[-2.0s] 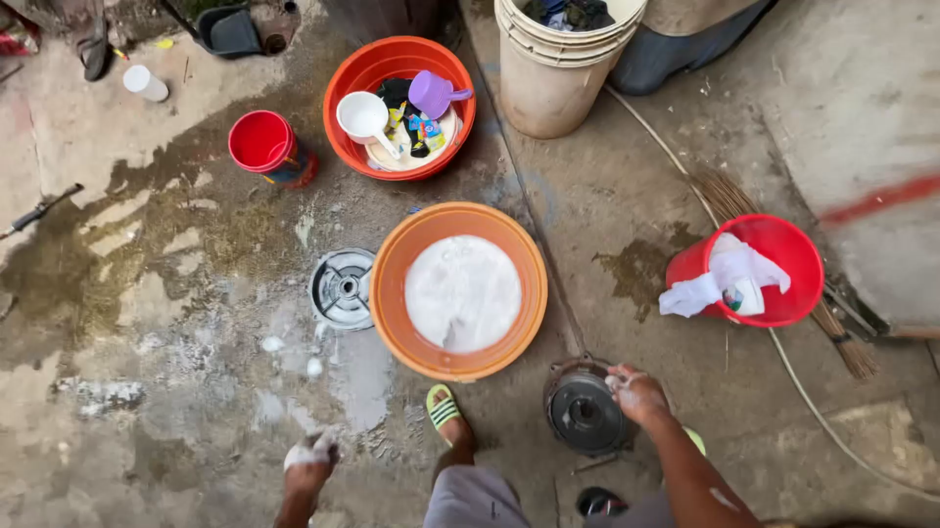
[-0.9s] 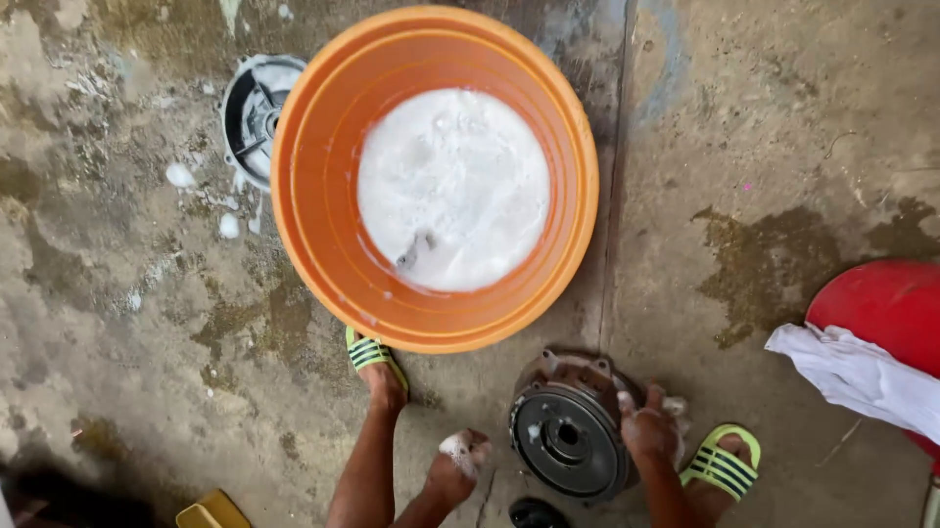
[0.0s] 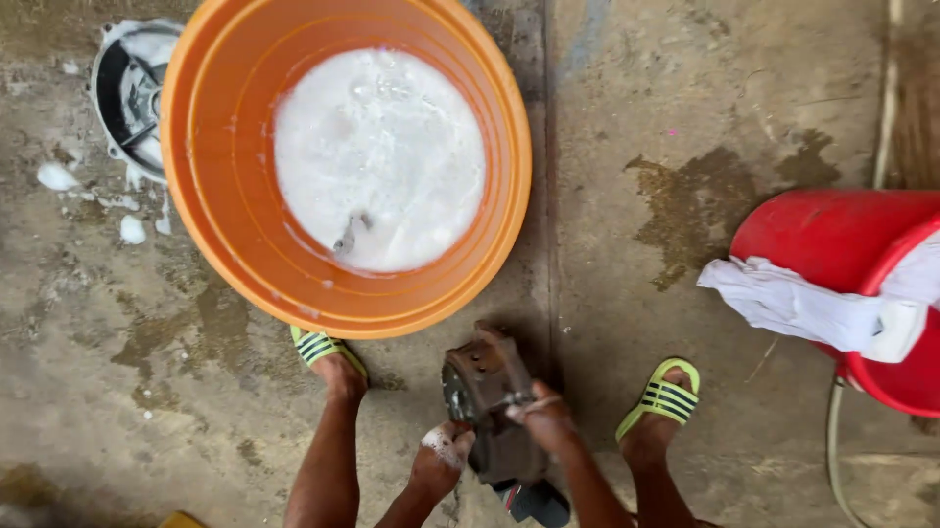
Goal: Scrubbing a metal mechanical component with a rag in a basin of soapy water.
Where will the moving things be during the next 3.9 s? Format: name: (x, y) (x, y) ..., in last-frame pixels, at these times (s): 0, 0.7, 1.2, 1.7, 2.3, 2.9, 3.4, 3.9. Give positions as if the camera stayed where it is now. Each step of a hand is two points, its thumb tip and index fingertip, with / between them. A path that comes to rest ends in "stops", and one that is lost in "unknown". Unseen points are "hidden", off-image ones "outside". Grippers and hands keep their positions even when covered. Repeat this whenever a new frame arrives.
dark round metal housing: (492, 403) (529, 421) (475, 346) (409, 255) (348, 172) (331, 214) (355, 203) (409, 203)
left hand: (468, 435)/(469, 434) (461, 447)/(455, 453) (348, 389)/(349, 382) (270, 367)/(255, 359) (275, 305)/(212, 300) (261, 301)/(223, 307) (265, 314)/(224, 314) (250, 308)/(212, 306)
right hand: (514, 415)/(536, 390) (519, 472)/(541, 461) unknown

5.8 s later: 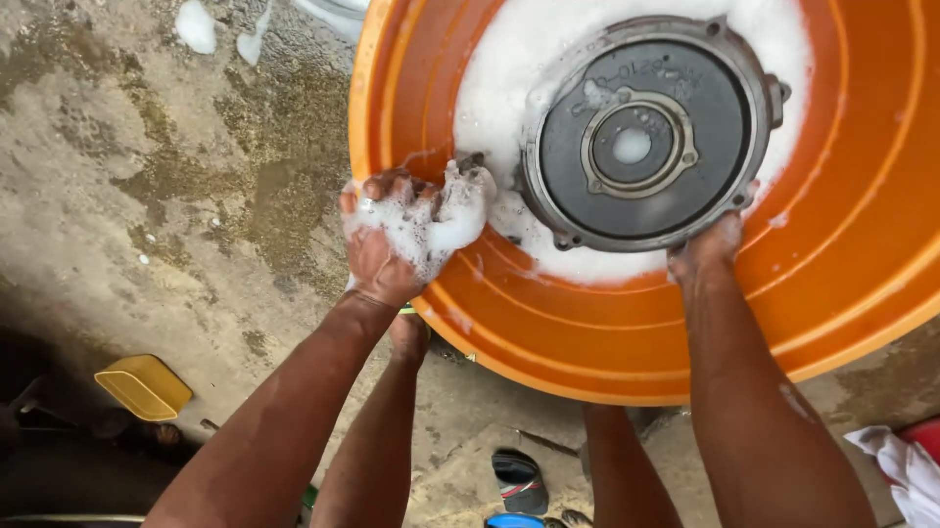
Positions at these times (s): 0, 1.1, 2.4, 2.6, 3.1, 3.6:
dark round metal housing: (646, 136) (660, 162) (671, 135) stops
soapy gray rag: (466, 198) (479, 230) (488, 261) (469, 247) (444, 273) (456, 277)
left hand: (464, 234)/(443, 196) (462, 251)/(449, 213) (453, 272)/(448, 229) (450, 275)/(437, 222) (447, 248)/(435, 220) (441, 244)/(435, 200)
right hand: (741, 199)/(704, 193) (706, 235)/(709, 228) (637, 245)/(641, 257) (627, 239)/(634, 232) (651, 235)/(649, 240) (716, 194)/(731, 191)

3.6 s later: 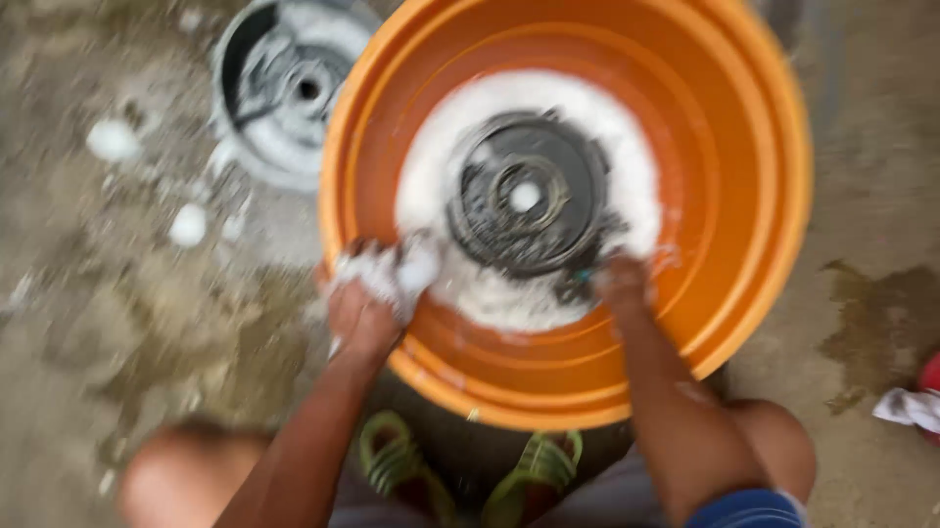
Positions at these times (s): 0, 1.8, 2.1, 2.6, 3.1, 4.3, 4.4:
soapy gray rag: (417, 265) (416, 246) (415, 240) (417, 237) (421, 234) (420, 233) (415, 230)
left hand: (407, 274)/(400, 247) (400, 260)/(402, 250) (390, 244)/(392, 229) (390, 252)/(400, 238) (403, 248)/(408, 239) (404, 243)/(406, 227) (399, 249)/(407, 232)
right hand: (610, 261)/(619, 257) (571, 280)/(573, 282) (590, 228)/(573, 218) (534, 273)/(537, 276) (561, 280)/(565, 266) (639, 201)/(643, 199) (627, 236)/(636, 237)

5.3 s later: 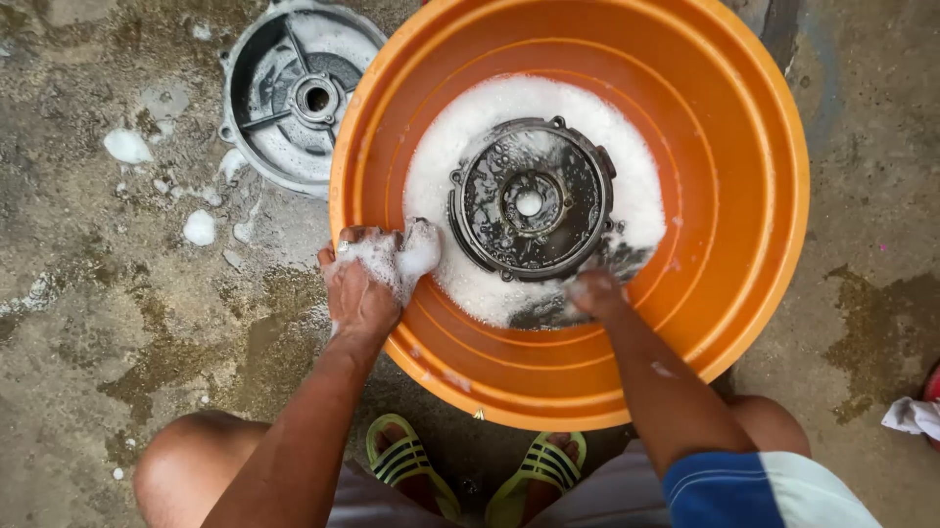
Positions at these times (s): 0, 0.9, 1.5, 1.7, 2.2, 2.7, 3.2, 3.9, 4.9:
soapy gray rag: (419, 248) (424, 235) (409, 234) (411, 234) (421, 233) (426, 238) (423, 236) (425, 234) (438, 228)
left hand: (378, 257)/(401, 231) (415, 257)/(409, 249) (420, 244)/(402, 234) (422, 248)/(406, 239) (430, 235)/(404, 230) (441, 237)/(411, 232) (427, 236)/(404, 232) (430, 235)/(413, 237) (432, 242)/(420, 241)
right hand: (581, 289)/(581, 297) (544, 303)/(545, 311) (549, 293)/(565, 296) (495, 273)/(490, 283) (453, 233)/(433, 208) (460, 250)/(445, 213) (453, 262)/(414, 239) (457, 273)/(431, 244) (448, 270)/(412, 245)

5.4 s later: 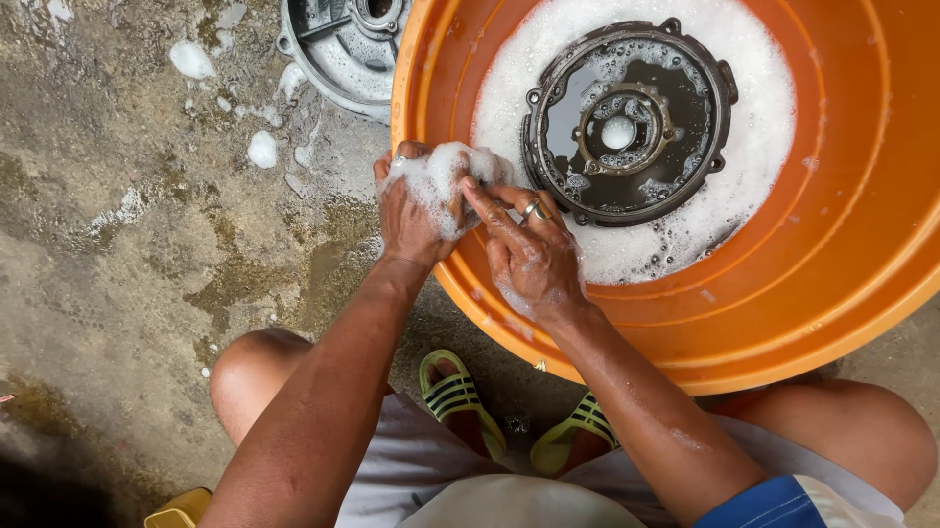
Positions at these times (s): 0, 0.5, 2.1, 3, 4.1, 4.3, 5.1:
dark round metal housing: (627, 123) (627, 123) (627, 123) (627, 123) (544, 126) (566, 126) (559, 119)
soapy gray rag: (479, 176) (476, 181) (605, 175) (593, 176) (696, 139) (600, 166) (685, 148)
left hand: (474, 185)/(465, 183) (471, 181)/(458, 185) (457, 189)/(437, 182) (486, 156)/(474, 168) (564, 59)/(551, 75) (565, 67)/(554, 77) (571, 49)/(552, 64)
right hand: (501, 222)/(458, 188) (475, 226)/(494, 160) (614, 191)/(591, 175) (596, 185)/(603, 148) (690, 137)/(714, 101) (597, 162)/(599, 145) (692, 151)/(698, 150)

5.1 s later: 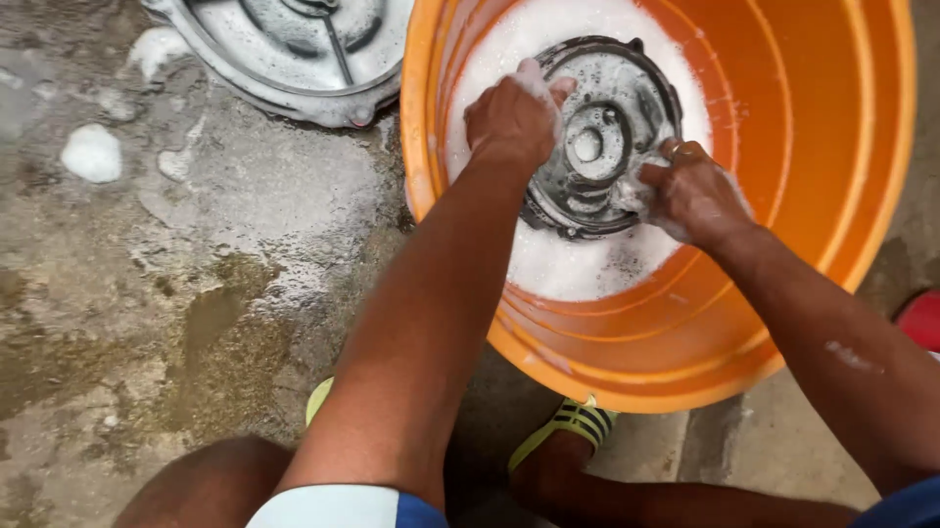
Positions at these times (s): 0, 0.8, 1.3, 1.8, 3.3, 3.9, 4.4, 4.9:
dark round metal housing: (595, 138) (611, 141) (611, 150) (614, 146) (613, 156) (637, 158) (602, 154) (590, 142)
soapy gray rag: (637, 191) (585, 204) (572, 201) (590, 201) (616, 201) (610, 209) (595, 193) (575, 190)
left hand: (562, 81)/(531, 94) (576, 91)/(540, 98) (547, 94)/(525, 101) (532, 102)/(513, 106) (527, 108)/(500, 116) (552, 108)/(515, 108) (529, 102)/(486, 108) (499, 107)/(483, 94)
right hand: (645, 193)/(648, 193) (590, 230)/(576, 205) (582, 213)/(568, 189) (608, 204)/(594, 207) (608, 217)/(604, 213) (602, 229)/(592, 216) (586, 217)/(572, 216) (593, 164)/(592, 171)

